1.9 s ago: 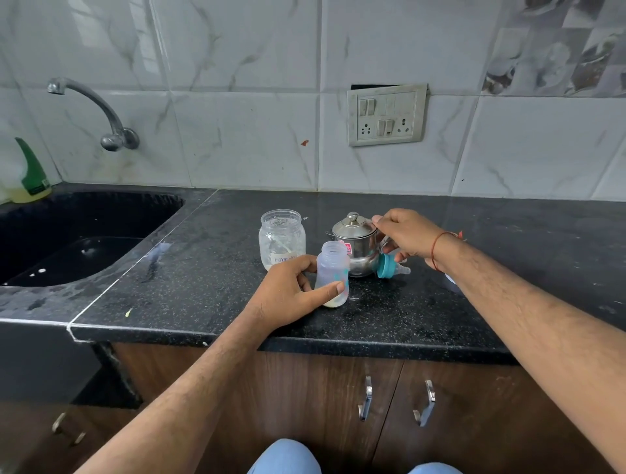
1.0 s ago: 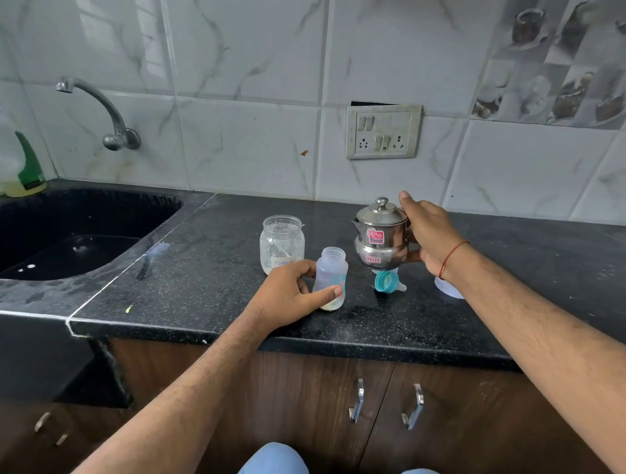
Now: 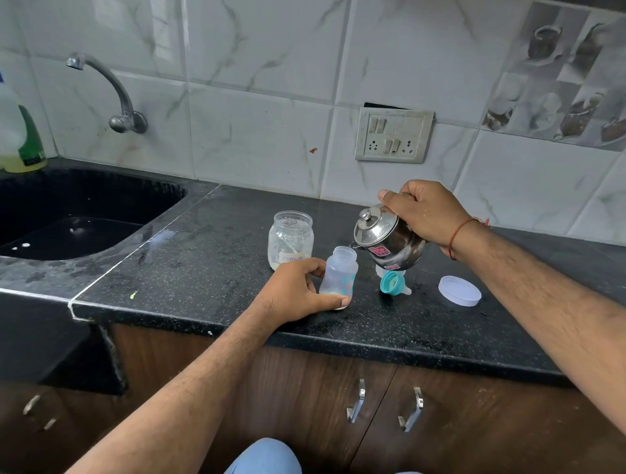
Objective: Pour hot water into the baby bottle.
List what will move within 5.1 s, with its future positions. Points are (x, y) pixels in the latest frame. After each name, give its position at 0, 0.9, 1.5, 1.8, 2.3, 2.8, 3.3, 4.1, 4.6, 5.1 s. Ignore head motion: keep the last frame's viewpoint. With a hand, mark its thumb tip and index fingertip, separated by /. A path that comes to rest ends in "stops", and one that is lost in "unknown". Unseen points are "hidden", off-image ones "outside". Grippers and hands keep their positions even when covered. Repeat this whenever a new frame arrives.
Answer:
right hand: (380, 189)/(399, 211) (378, 189)/(402, 208) (377, 189)/(398, 208) (376, 189)/(400, 204) (375, 187)/(398, 203) (374, 188)/(397, 202) (371, 190)/(395, 203) (364, 192)/(392, 201) (361, 194)/(390, 203) (356, 194)/(385, 201)

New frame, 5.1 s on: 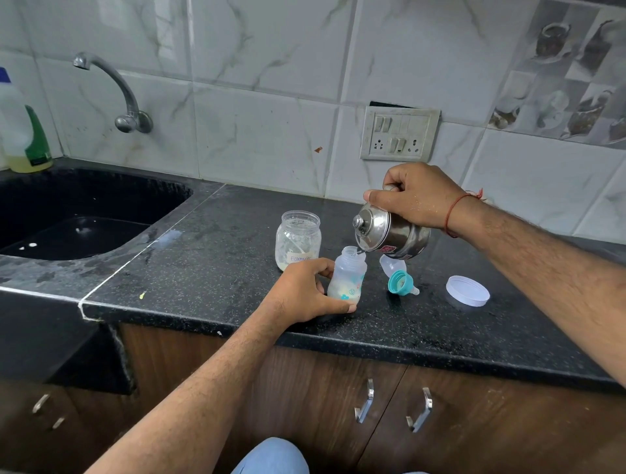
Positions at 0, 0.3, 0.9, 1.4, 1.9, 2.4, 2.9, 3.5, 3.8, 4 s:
right hand: (365, 194)/(395, 201) (364, 195)/(391, 201) (362, 196)/(389, 200) (361, 198)/(390, 199) (360, 198)/(390, 199) (359, 197)/(388, 198) (355, 198)/(384, 198) (352, 199)/(377, 200) stops

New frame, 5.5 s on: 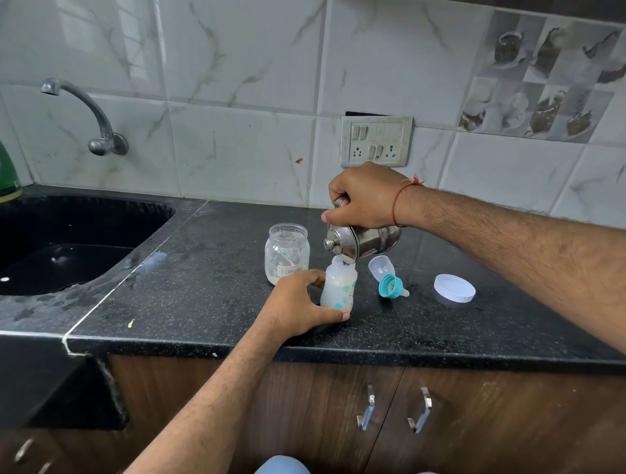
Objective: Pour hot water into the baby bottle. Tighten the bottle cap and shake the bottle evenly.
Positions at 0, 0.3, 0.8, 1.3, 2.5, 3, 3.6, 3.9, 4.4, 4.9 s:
small steel kettle with lid: (362, 237) (354, 238) (352, 235) (354, 231) (401, 233) (418, 231) (373, 236) (368, 247) (394, 254) (394, 254)
right hand: (325, 215)/(347, 211) (323, 216)/(345, 211) (323, 214)/(345, 210) (322, 210)/(343, 208) (353, 205)/(379, 208) (381, 194)/(393, 207) (368, 213)/(364, 224) (367, 220)/(362, 233) (377, 224)/(374, 231) (393, 303)/(395, 271)

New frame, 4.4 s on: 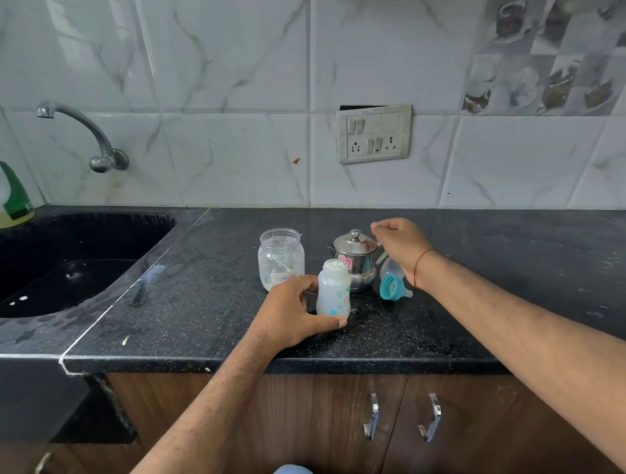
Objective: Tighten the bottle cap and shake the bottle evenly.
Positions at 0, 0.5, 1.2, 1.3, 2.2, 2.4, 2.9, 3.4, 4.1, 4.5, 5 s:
translucent baby bottle: (334, 291) (334, 291) (333, 293) (333, 294) (333, 296) (333, 296) (333, 296) (334, 298) (335, 299) (338, 302) (340, 303)
teal screw ring with nipple: (393, 288) (393, 288) (342, 257) (337, 261) (335, 264) (336, 265) (335, 266) (335, 267) (337, 268) (341, 270) (342, 272)
left hand: (343, 322)/(330, 289) (345, 323)/(328, 297) (344, 323)/(330, 294) (344, 322)/(329, 292) (342, 321)/(329, 295) (341, 320)/(331, 294) (345, 319)/(331, 292) (344, 319)/(329, 295) (342, 320)/(336, 291) (341, 322)/(339, 296) (344, 325)/(341, 308)
right hand: (374, 223)/(371, 230) (393, 306)/(395, 272) (344, 272)/(339, 248) (339, 273)/(333, 252) (338, 275)/(339, 244) (335, 278)/(342, 245) (332, 284)/(344, 251) (335, 283)/(348, 242) (339, 277)/(336, 246) (336, 278)/(332, 262) (334, 277)/(326, 268)

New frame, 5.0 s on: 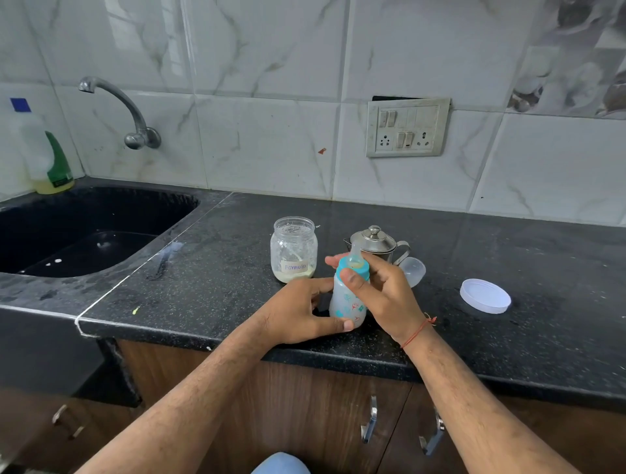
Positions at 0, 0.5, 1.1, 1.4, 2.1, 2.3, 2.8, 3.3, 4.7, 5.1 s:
translucent baby bottle: (348, 299) (349, 299) (344, 294) (345, 295) (345, 292) (345, 293) (345, 292) (346, 293) (409, 260) (412, 263)
teal screw ring with nipple: (353, 268) (354, 268) (351, 264) (350, 264) (350, 263) (350, 264) (351, 263) (351, 264) (447, 251) (452, 251)
clear plastic bottle cap: (412, 271) (412, 271) (412, 271) (412, 271) (407, 274) (407, 272) (427, 283) (361, 230) (465, 247) (470, 247)
left hand: (350, 323)/(349, 305) (350, 322)/(348, 305) (353, 318)/(339, 301) (352, 314)/(350, 294) (354, 315)/(346, 286) (354, 315)/(346, 286) (353, 315)/(344, 284) (353, 316)/(344, 284) (360, 331)/(346, 275) (360, 330)/(348, 274)
right hand: (344, 271)/(337, 261) (342, 272)/(342, 257) (336, 264)/(340, 265) (340, 266)/(336, 253) (413, 287)/(402, 273) (445, 284)/(409, 267) (424, 292)/(404, 272) (368, 230)/(362, 207) (394, 262)/(465, 233) (413, 261)/(459, 242)

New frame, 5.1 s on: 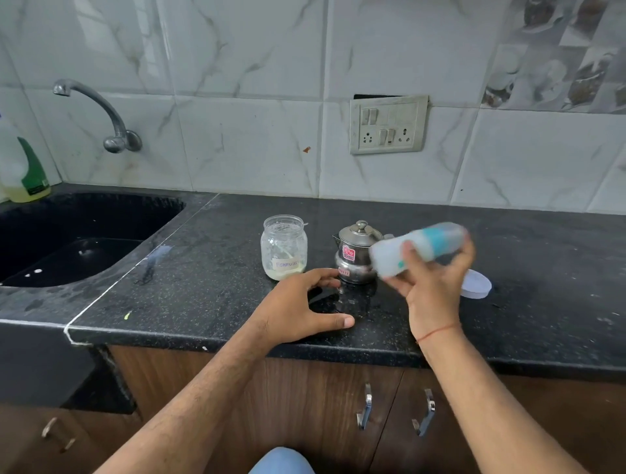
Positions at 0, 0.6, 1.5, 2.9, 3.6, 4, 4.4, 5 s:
translucent baby bottle: (399, 254) (375, 279) (398, 264) (412, 256) (411, 255) (383, 265) (372, 284) (400, 255)
teal screw ring with nipple: (435, 241) (397, 251) (431, 251) (451, 256) (447, 254) (415, 247) (394, 256) (438, 249)
clear plastic bottle cap: (452, 237) (408, 239) (445, 247) (466, 257) (463, 255) (431, 239) (404, 244) (454, 247)
right hand: (399, 252)/(442, 232) (383, 262)/(415, 231) (408, 251)/(436, 238) (410, 250)/(444, 243) (408, 250)/(440, 242) (393, 256)/(426, 238) (381, 263)/(409, 237) (405, 251)/(435, 241)

